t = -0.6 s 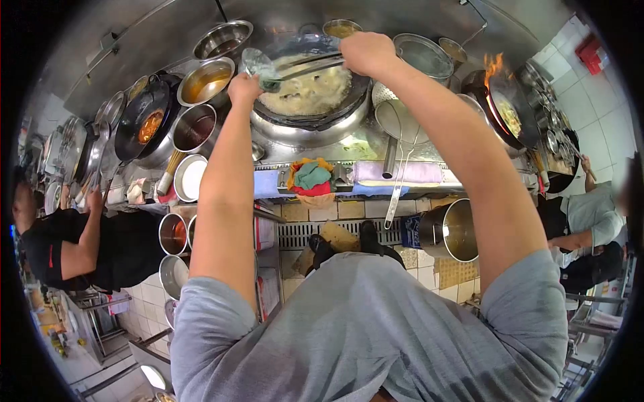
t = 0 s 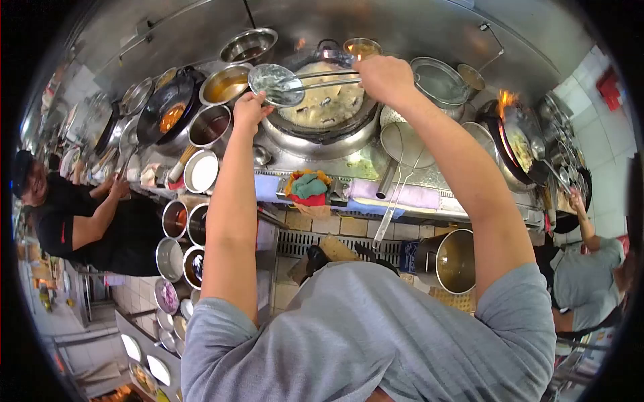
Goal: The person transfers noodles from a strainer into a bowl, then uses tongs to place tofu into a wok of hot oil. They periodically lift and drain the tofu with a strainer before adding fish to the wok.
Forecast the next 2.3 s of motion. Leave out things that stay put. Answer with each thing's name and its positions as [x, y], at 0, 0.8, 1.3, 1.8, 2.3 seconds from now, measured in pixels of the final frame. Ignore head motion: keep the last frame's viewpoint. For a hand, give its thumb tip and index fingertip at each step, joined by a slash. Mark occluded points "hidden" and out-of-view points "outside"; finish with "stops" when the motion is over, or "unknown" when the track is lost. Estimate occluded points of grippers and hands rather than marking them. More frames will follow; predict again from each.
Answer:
metal tongs: [322, 78] [301, 254] [250, 295] [371, 260] [445, 279]
shallow steel bowl: [276, 85] [325, 401] hidden hidden hidden
left hand: [263, 89]/[264, 94] outside outside [295, 308]/[296, 305] [301, 211]/[300, 210]
right hand: [371, 74]/[365, 71] [332, 254]/[331, 254] [300, 295]/[289, 286] [402, 269]/[400, 264] [446, 309]/[453, 305]

